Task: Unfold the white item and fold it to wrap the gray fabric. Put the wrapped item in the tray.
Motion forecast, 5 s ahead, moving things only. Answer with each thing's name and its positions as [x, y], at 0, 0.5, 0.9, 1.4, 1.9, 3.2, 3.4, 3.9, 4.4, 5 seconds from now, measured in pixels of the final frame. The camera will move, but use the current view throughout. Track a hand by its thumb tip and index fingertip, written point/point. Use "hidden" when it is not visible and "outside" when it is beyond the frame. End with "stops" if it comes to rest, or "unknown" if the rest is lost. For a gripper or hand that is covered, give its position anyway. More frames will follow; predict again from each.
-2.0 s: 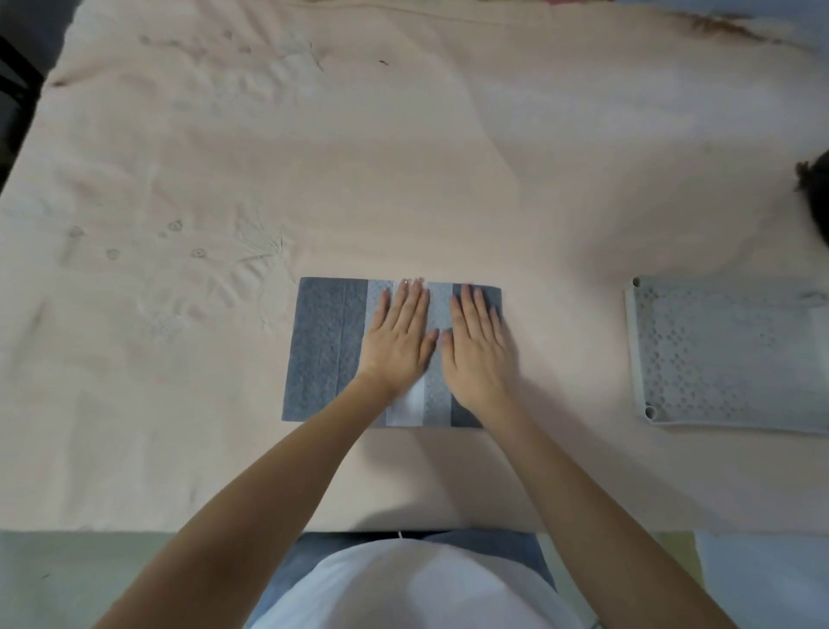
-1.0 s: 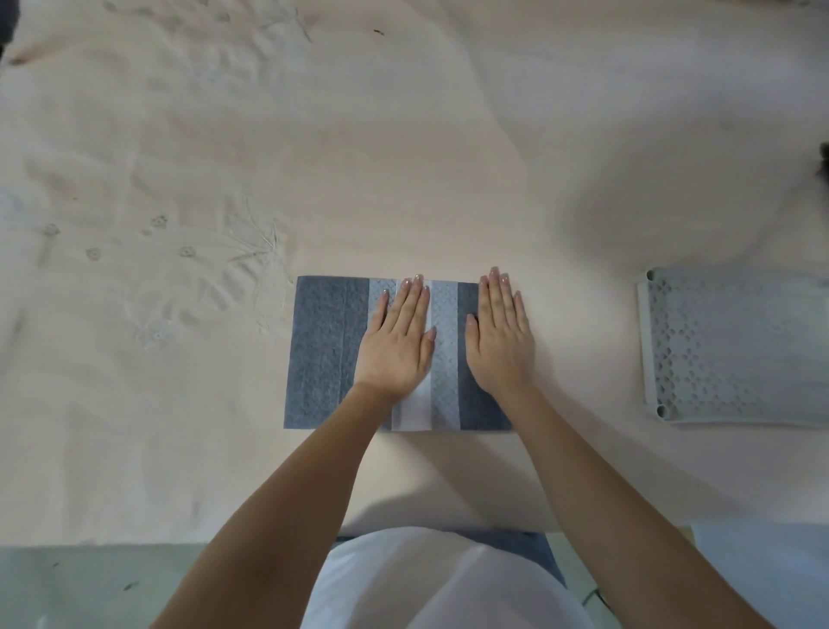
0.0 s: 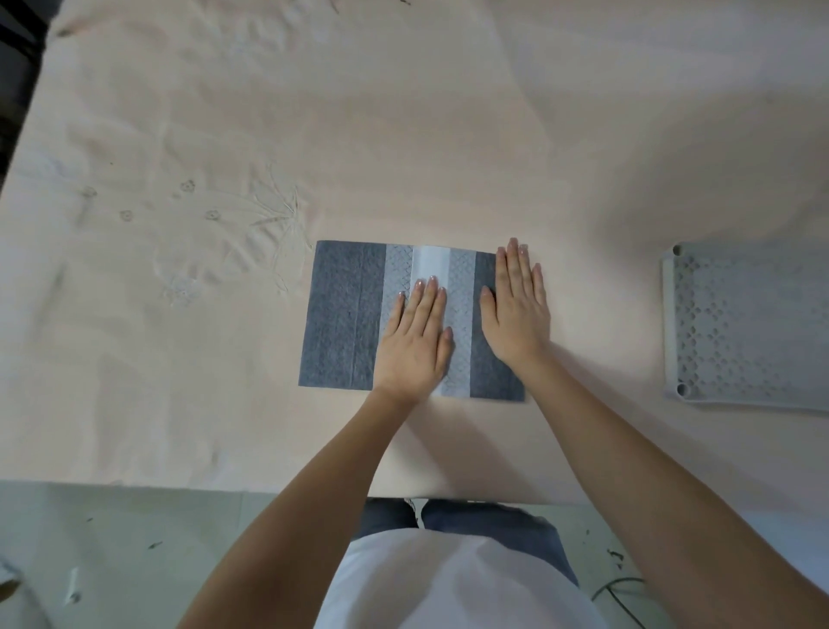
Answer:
folded gray fabric bundle with white stripe: [417, 320] [417, 320] [417, 320] [416, 322] [416, 325] [403, 330] [403, 330] [397, 313] [433, 311] [642, 436]
left hand: [445, 328]/[436, 290] [443, 330]/[435, 293] [447, 327]/[437, 289] [301, 294]/[303, 289] [316, 308]/[302, 315] [307, 312]/[304, 306] [321, 317]/[314, 309] [311, 307]/[313, 295] [343, 290]/[350, 275] [554, 363]/[567, 348]
right hand: [491, 286]/[509, 249] [451, 336]/[461, 303] [487, 344]/[505, 313] [531, 305]/[527, 314] [529, 308]/[517, 324] [496, 334]/[500, 325] [481, 326]/[479, 320] [472, 319]/[475, 306] [514, 333]/[514, 320] [710, 500]/[712, 486]

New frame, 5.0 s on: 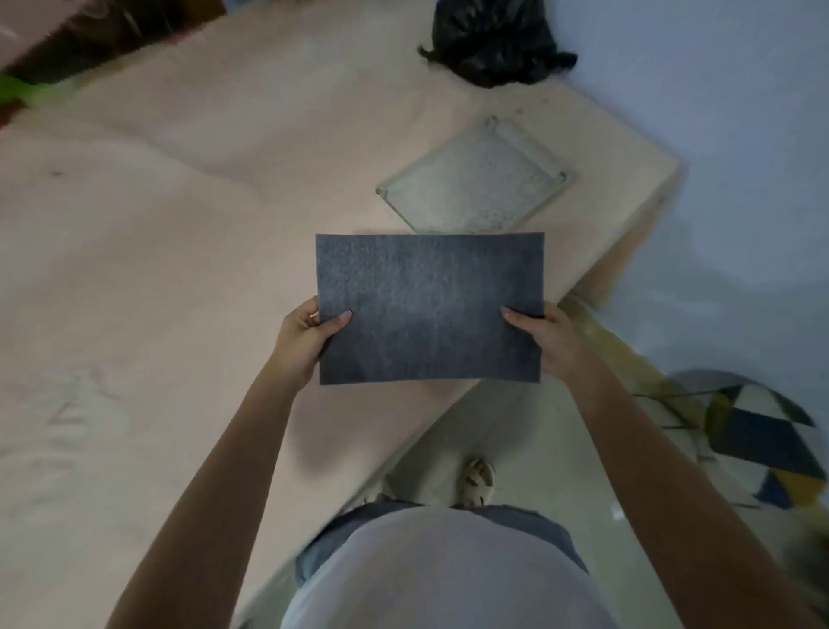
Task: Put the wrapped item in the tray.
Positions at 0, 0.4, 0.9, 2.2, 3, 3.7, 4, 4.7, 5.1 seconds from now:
folded gray fabric bundle with white stripe: [430, 307] [582, 315] [652, 298] [562, 149] [509, 157] [493, 171] [492, 173] [490, 178] [481, 183]
left hand: [349, 314]/[351, 299] [500, 304]/[508, 291] [576, 280]/[580, 268] [501, 160]/[497, 149] [468, 190]/[464, 185] [448, 204]/[438, 204] [444, 209]/[425, 213] [493, 178]/[463, 163] [485, 180]/[456, 165]
right hand: [499, 308]/[496, 300] [649, 329]/[647, 322] [718, 320]/[710, 315] [615, 143]/[609, 142] [541, 127]/[534, 125] [527, 133]/[518, 133] [525, 137]/[516, 135] [523, 138]/[512, 136] [512, 139]/[501, 138]

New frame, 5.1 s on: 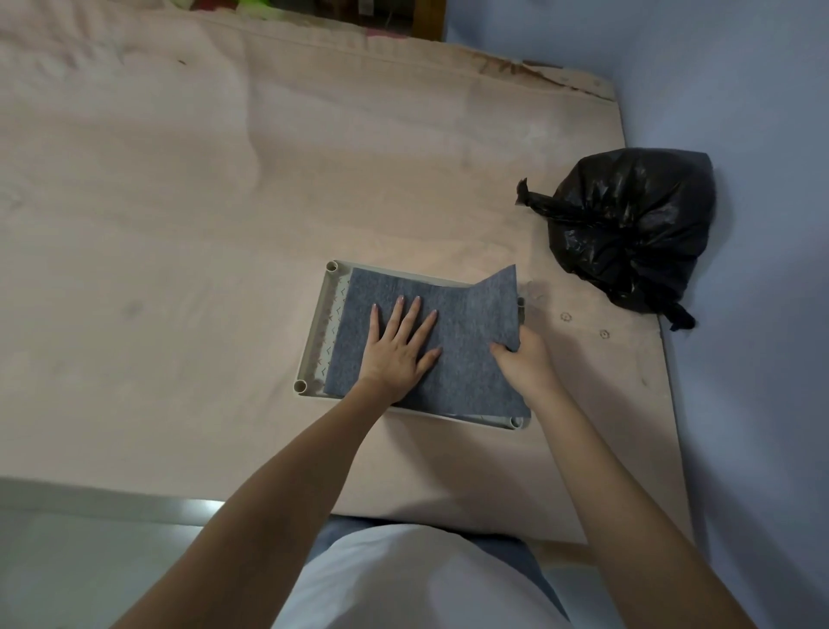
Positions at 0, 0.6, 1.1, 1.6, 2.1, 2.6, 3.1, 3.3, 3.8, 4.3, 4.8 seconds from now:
folded gray fabric bundle with white stripe: [426, 345] [410, 343] [408, 342] [414, 342] stops
left hand: [437, 346]/[431, 307] [420, 343]/[415, 304] [403, 332]/[388, 294] [404, 333]/[389, 294] [449, 352]/[448, 310] [466, 352]/[461, 310] [471, 342]/[468, 304] [463, 336]/[466, 302] [462, 334]/[464, 304] [401, 320]/[399, 289] [390, 314]/[369, 282]
right hand: [493, 336]/[490, 325] [478, 336]/[475, 323] [476, 335]/[473, 324] [484, 347]/[478, 341] [480, 347]/[483, 342] [486, 345]/[490, 350] [498, 343]/[515, 333] [462, 321]/[484, 291] [465, 327]/[490, 301] [467, 330]/[490, 303] [420, 328]/[435, 299]

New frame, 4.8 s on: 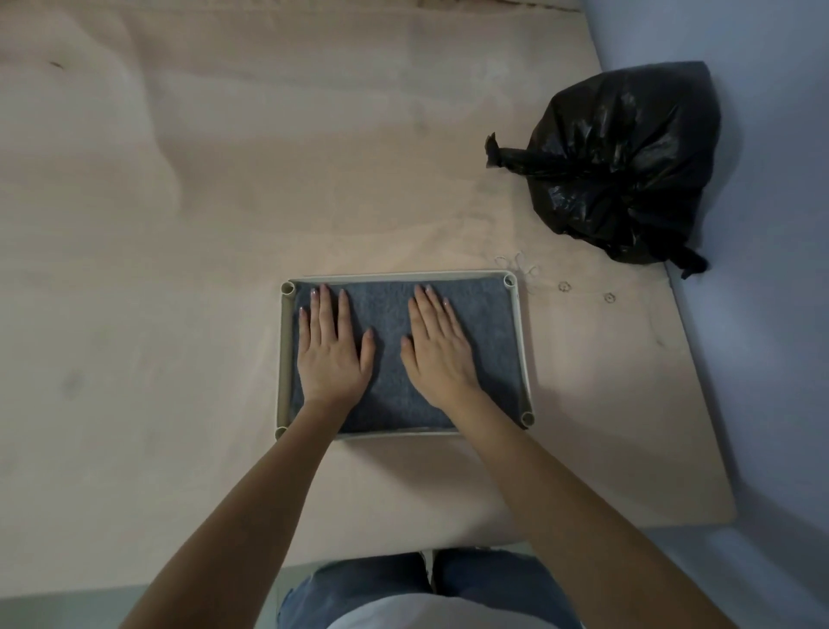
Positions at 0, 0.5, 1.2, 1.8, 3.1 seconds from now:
left hand: [367, 328]/[337, 294] [367, 329]/[338, 294] [368, 327]/[338, 293] [384, 395]/[370, 346] [318, 414]/[277, 379]
right hand: [405, 335]/[416, 297] [459, 323]/[483, 286] [435, 404]/[453, 323] [446, 404]/[474, 349] [499, 402]/[531, 361]

